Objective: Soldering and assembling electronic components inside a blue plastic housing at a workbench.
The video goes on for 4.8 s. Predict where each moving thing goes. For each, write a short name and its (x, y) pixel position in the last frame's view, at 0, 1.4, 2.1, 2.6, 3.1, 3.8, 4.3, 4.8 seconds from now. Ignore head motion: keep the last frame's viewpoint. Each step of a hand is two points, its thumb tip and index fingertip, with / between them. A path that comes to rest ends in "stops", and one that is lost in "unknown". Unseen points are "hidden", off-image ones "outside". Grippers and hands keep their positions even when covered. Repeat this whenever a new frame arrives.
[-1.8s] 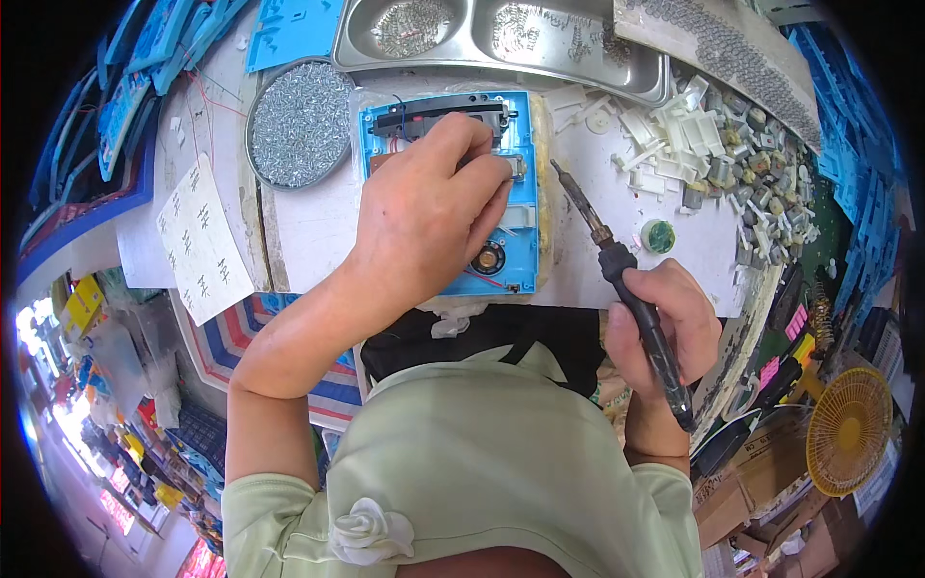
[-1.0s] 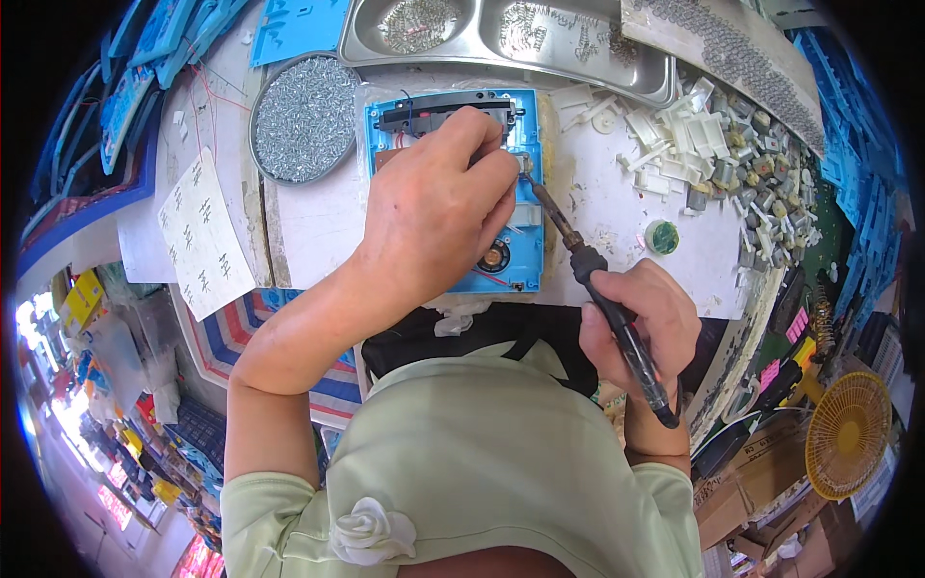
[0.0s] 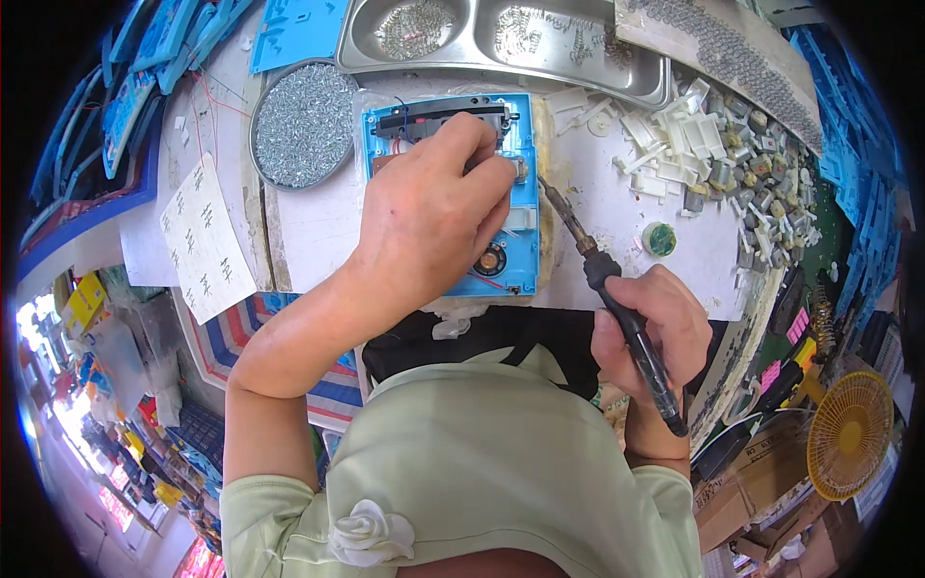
black soldering iron: (610, 286) (607, 284) (611, 272) (608, 264) (602, 261) (587, 265) (600, 270) (604, 266)
right hand: (598, 304)/(617, 277) (596, 300)/(613, 274) (601, 288)/(617, 262) (598, 284)/(616, 254) (594, 280)/(608, 252) (582, 282)/(583, 259) (594, 287)/(598, 263) (595, 284)/(605, 260)

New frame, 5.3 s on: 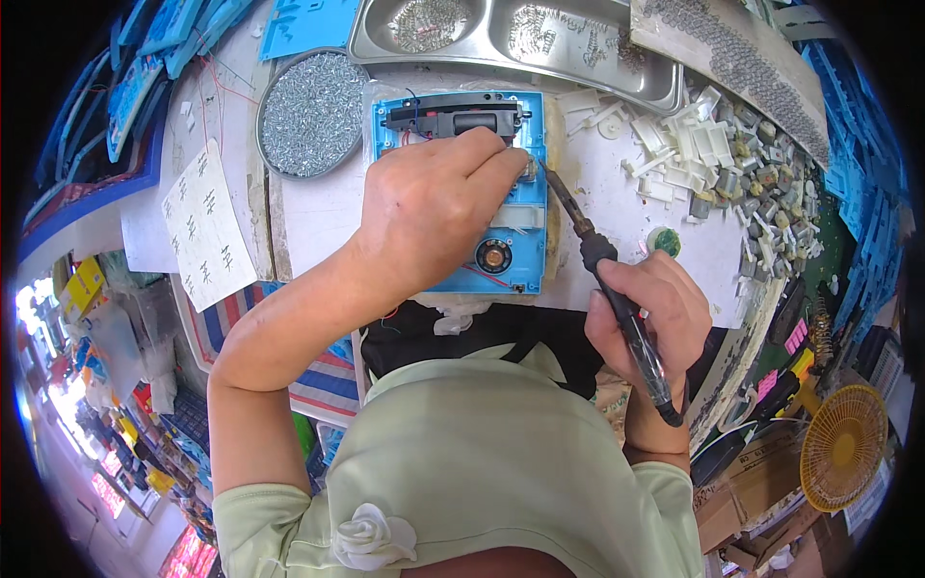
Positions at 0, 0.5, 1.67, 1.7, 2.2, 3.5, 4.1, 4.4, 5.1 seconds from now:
black soldering iron: (606, 267) (609, 265) (522, 107) (521, 106) (510, 118) (493, 122) (550, 118) (503, 120) (596, 261)
left hand: (494, 179)/(516, 158) (496, 178)/(519, 155) (472, 159)/(475, 143) (477, 163)/(480, 148) (476, 175)/(473, 161) (460, 171)/(454, 162) (461, 171)/(455, 160) (455, 171)/(453, 159) (454, 155)/(447, 146)
right hand: (598, 285)/(609, 261) (602, 281)/(612, 260) (501, 142)/(490, 96) (502, 142)/(491, 96) (498, 157)/(477, 110) (481, 152)/(461, 104) (508, 158)/(516, 101) (485, 161)/(475, 102) (571, 274)/(597, 254)

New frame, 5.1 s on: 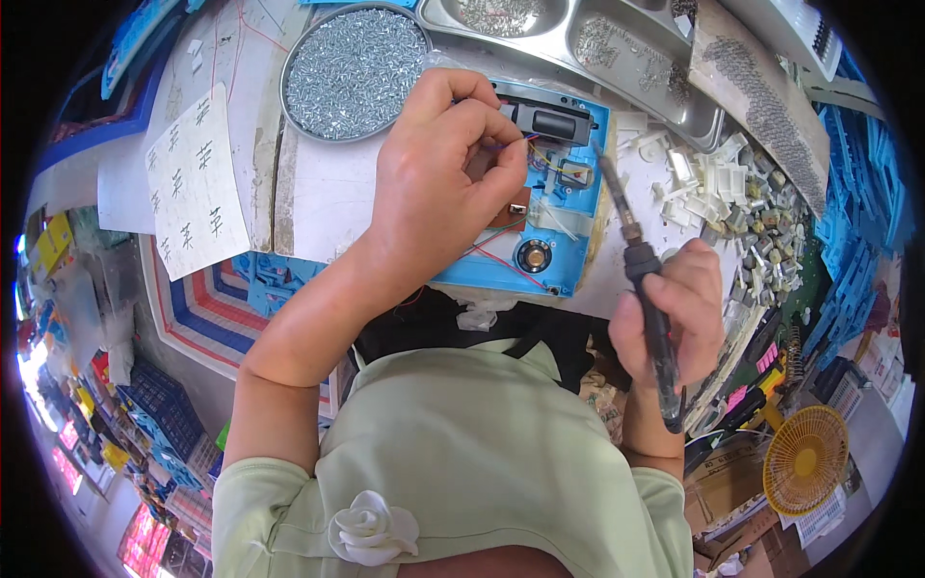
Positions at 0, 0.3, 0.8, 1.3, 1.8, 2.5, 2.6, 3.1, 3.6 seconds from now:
black soldering iron: (646, 277) (608, 265) (603, 261) (607, 268) (616, 269) (624, 266) (617, 262) (602, 253) (602, 250)
right hand: (615, 285)/(655, 273) (584, 267)/(609, 256) (583, 263)/(600, 249) (586, 274)/(598, 260) (593, 270)/(614, 260) (600, 269)/(622, 258) (594, 266)/(615, 254) (585, 255)/(598, 241) (586, 251)/(599, 240)

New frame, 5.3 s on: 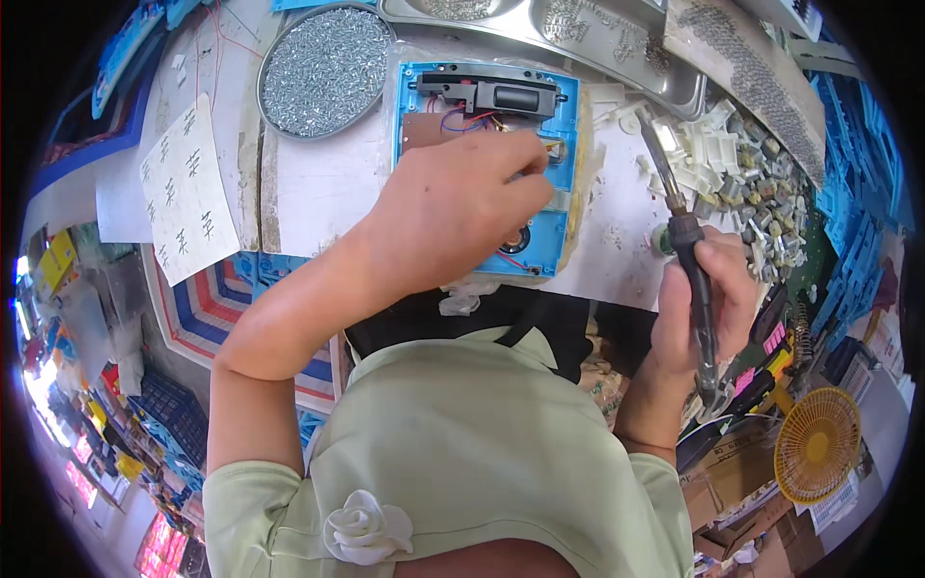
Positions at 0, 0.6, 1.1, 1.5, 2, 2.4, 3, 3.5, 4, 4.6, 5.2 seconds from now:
black soldering iron: (689, 251) (656, 201) (597, 148) (636, 193) (625, 304) (615, 297) (638, 302) (624, 303) (617, 302) (632, 322) (647, 315)
left hand: (519, 209)/(532, 191) (514, 194)/(526, 184) (511, 177)/(512, 168) (515, 181)/(519, 174) (493, 213)/(501, 204) (495, 215)/(502, 204) (494, 213)/(504, 203) (493, 219)/(505, 211) (494, 222)/(507, 212) (494, 221)/(504, 210) (511, 161)/(519, 144)
right hand: (663, 266)/(709, 240) (611, 217)/(655, 180) (550, 185)/(589, 129) (591, 215)/(639, 173) (609, 316)/(627, 296) (597, 308)/(610, 286) (621, 313)/(643, 294) (609, 313)/(626, 293) (601, 310)/(615, 290) (613, 329)/(634, 312) (625, 320)/(653, 303)

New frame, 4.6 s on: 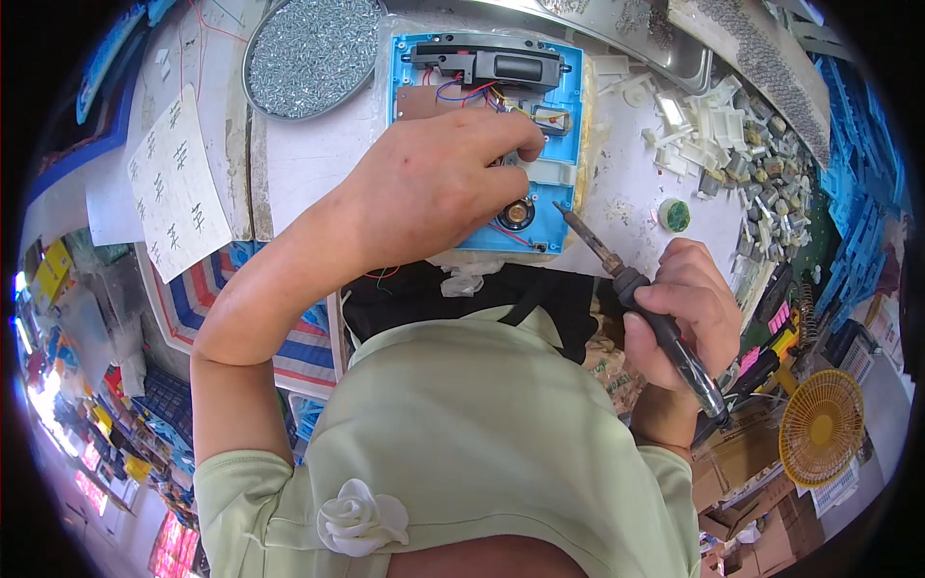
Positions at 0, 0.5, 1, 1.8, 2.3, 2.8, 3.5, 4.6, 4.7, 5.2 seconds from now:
black soldering iron: (643, 301) (659, 293) (738, 316) (783, 338) (810, 352) (810, 352) (810, 352) hidden hidden hidden
left hand: (496, 197)/(507, 185) (513, 133)/(523, 115) (503, 116)/(516, 98) (456, 139)/(468, 121) (467, 191)/(509, 176) (494, 141)/(532, 115) (512, 130)/(523, 97) (506, 102)/(494, 81) (504, 105)/(493, 84) (519, 99)/(515, 73)
right hand: (624, 308)/(647, 290) (637, 299)/(666, 281) (733, 337)/(756, 319) (772, 347)/(772, 322) (581, 174)/(591, 169) (554, 123)/(591, 128) (575, 124)/(592, 128) (826, 157)/(831, 154) (817, 183)/(826, 177) (885, 255)/(891, 236)

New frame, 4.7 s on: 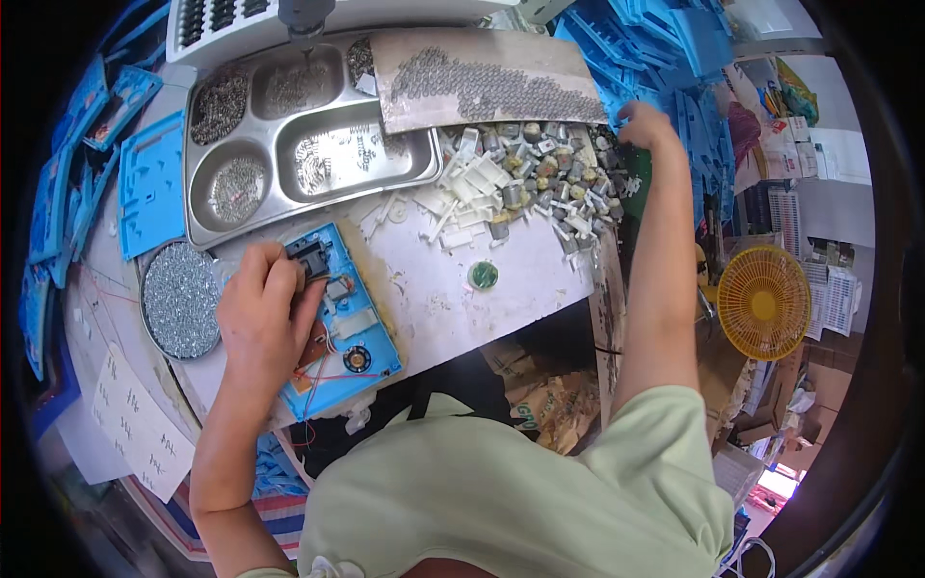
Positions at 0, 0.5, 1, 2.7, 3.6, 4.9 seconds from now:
blue plastic back cover: hidden (677, 126) (225, 242) (308, 328) stops
left hand: (308, 287)/(288, 285) (312, 279)/(296, 269) (219, 293)/(199, 217) (199, 313)/(187, 306) (238, 304)/(230, 308) (153, 310)/(148, 308)
right hand: (611, 121)/(617, 108) (710, 118)/(706, 96) (460, 104)/(455, 11) (216, 273)/(212, 264) (333, 208)/(334, 199) (228, 235)/(225, 217)

